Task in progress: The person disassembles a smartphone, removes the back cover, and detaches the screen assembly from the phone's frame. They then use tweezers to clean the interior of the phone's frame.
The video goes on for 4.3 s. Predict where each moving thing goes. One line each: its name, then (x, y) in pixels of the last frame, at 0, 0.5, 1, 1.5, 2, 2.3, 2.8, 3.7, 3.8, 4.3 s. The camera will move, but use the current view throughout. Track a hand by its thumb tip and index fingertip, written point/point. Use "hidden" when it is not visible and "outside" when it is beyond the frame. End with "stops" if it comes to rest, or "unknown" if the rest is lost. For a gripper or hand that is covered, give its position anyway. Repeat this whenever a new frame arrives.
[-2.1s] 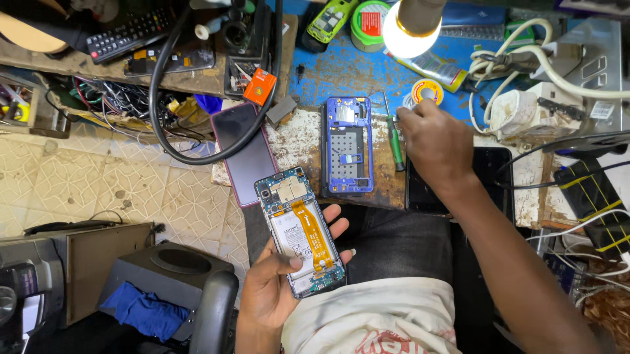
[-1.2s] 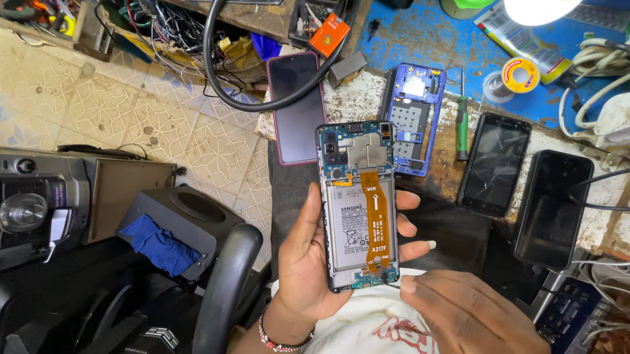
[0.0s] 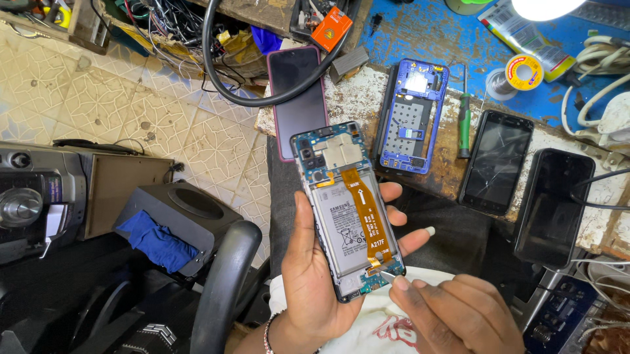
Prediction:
opened smartphone frame with battery and orange flex cable: (348, 210) (346, 215) (352, 214) (341, 216) (347, 215) (355, 217) (358, 224) (357, 223) (356, 223) (365, 225)
small metal blade: (387, 276) (390, 280) (389, 283) (393, 278) (388, 285) (393, 294) (400, 305) (397, 298) (391, 306) (415, 318)
left hand: (299, 199)/(377, 184) (298, 208)/(371, 184) (302, 203)/(382, 191) (288, 220)/(371, 191) (294, 208)/(391, 198) (302, 208)/(411, 210) (301, 217)/(408, 213) (303, 217)/(406, 211) (302, 213)/(396, 206) (314, 204)/(420, 222)
right hand: (401, 289)/(399, 287) (395, 284)/(406, 283) (396, 297)/(404, 295) (398, 282)/(408, 281) (403, 299)/(402, 287) (408, 300)/(403, 297) (410, 300)/(410, 310) (401, 307)/(411, 296) (401, 312)/(409, 300) (438, 332)/(436, 321)

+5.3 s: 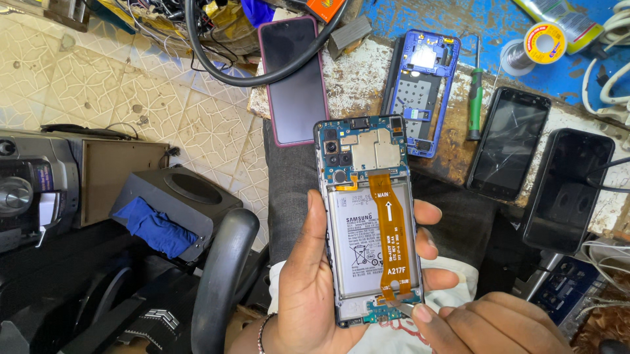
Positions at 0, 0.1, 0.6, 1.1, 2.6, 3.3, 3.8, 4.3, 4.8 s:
opened smartphone frame with battery and orange flex cable: (368, 219) (368, 219) (373, 225) (368, 222) (362, 222) (359, 221) (349, 217) (355, 220) (362, 220)
small metal blade: (403, 308) (403, 307) (407, 317) (400, 311) (391, 300) (396, 306) (390, 296) (384, 303) (392, 297)
left hand: (310, 198)/(429, 213) (309, 198)/(429, 212) (313, 201)/(434, 216) (310, 199)/(424, 215) (306, 203)/(414, 209) (301, 204)/(412, 207) (290, 208)/(393, 196) (299, 200)/(410, 210) (306, 201)/(416, 211)
right hand: (430, 312)/(426, 314) (430, 310)/(427, 316) (434, 325)/(436, 325) (415, 332)/(420, 325) (409, 306)/(408, 306) (413, 316)/(413, 311) (400, 320)/(406, 306) (402, 319)/(404, 313) (401, 322)/(406, 304)

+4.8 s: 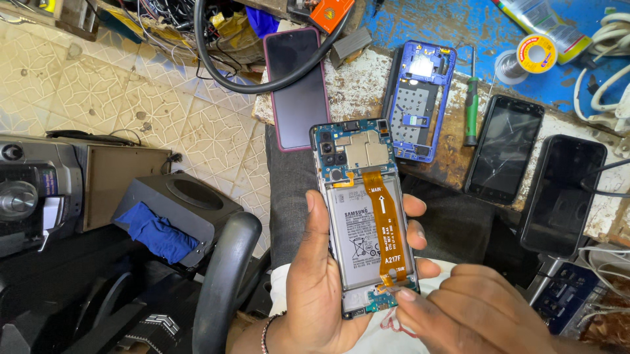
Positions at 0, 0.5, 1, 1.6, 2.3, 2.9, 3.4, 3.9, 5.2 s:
opened smartphone frame with battery and orange flex cable: (364, 216) (369, 217) (368, 218) (369, 214) (378, 214) (367, 201) (340, 195) (341, 197) (373, 200)
small metal blade: (394, 292) (395, 286) (394, 297) (394, 291) (397, 291) (417, 296) (410, 271) (403, 267) hidden
left hand: (310, 199)/(416, 207) (315, 203)/(420, 213) (315, 197)/(421, 211) (317, 199)/(421, 206) (328, 192)/(428, 207) (317, 200)/(407, 190) (290, 228)/(386, 182) (292, 240)/(392, 189) (327, 181)/(420, 186)
right hand: (403, 316)/(407, 298) (414, 297)/(407, 284) (396, 322)/(414, 297) (402, 313)/(410, 294) (405, 313)/(413, 295) (436, 327)/(440, 298) (430, 278)/(414, 262) (424, 270)/(409, 262) (448, 303)/(438, 292)

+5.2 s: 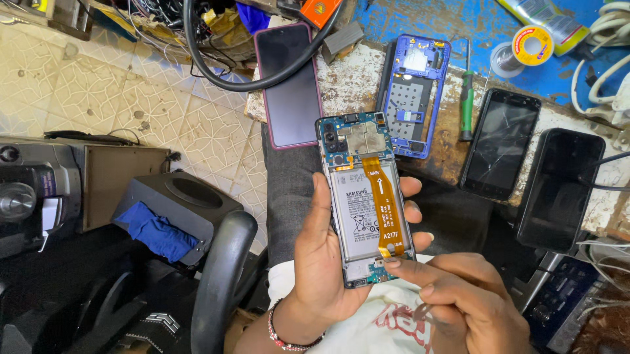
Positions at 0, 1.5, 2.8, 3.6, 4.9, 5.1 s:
opened smartphone frame with battery and orange flex cable: (364, 200) (355, 190) (361, 185) (361, 182) (379, 262) (379, 269)
left hand: (318, 181)/(413, 186) (332, 180)/(372, 163) (387, 244)/(378, 177) (367, 249)/(379, 176) (349, 249)/(436, 276) (356, 263)/(437, 296)
right hand: (438, 305)/(429, 293) (396, 256)/(408, 241) (400, 257)/(391, 250) (430, 246)/(406, 225) (429, 243)/(450, 222) (429, 249)/(445, 229)

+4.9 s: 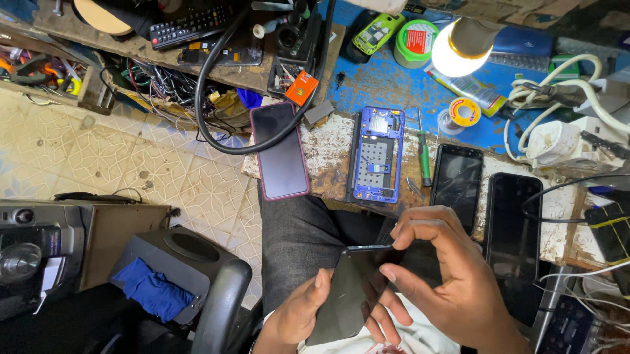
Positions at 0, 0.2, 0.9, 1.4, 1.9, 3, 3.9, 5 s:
opened smartphone frame with battery and orange flex cable: (349, 285) (348, 290) (344, 284) (345, 289) (351, 279) (314, 238) (298, 243) (294, 252)
phone screen assembly with silver backing: (354, 293) (353, 297) (349, 292) (350, 295) (357, 287) (382, 265) (391, 251) (382, 253)
left hand: (323, 274)/(402, 298) (325, 282)/(401, 314) (322, 288)/(390, 301) (317, 291)/(388, 295) (336, 262)/(382, 275) (311, 281)/(330, 201) (273, 260)/(329, 208) (261, 281)/(317, 224)
right hand: (387, 266)/(399, 248) (387, 271)/(394, 253) (390, 263)/(380, 257) (391, 263)/(379, 257) (372, 265)/(393, 248) (336, 312)/(336, 266) (438, 284)/(350, 270) (432, 282)/(353, 289)

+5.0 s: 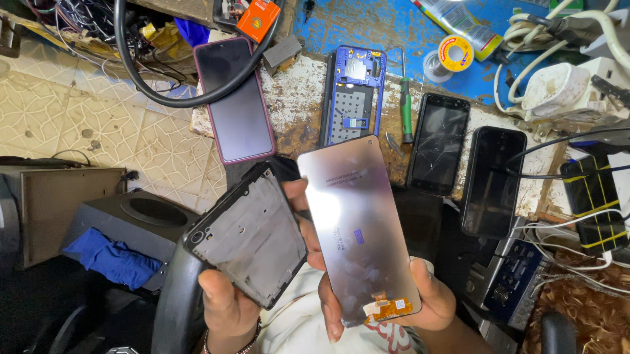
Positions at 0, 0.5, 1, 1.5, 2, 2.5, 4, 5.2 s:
opened smartphone frame with battery and orange flex cable: (250, 236) (262, 231) (289, 233) (297, 239) (304, 247) (328, 265) (240, 250) (268, 321)
phone screen assembly with silver backing: (359, 231) (348, 233) (368, 256) (381, 259) (394, 268) (433, 264) (347, 223) (357, 237)
left hand: (206, 279)/(280, 197) (229, 267)/(271, 206) (260, 237)/(327, 193) (267, 243)/(333, 198) (282, 248)/(327, 267) (312, 266)/(367, 258) (190, 301)/(301, 194) (256, 336)/(311, 245)
right hand: (418, 264)/(325, 274) (410, 258)/(307, 261) (432, 263)/(320, 257) (446, 266)/(328, 262) (467, 275)/(332, 250) (512, 287)/(362, 247) (373, 312)/(340, 258) (369, 310)/(341, 286)

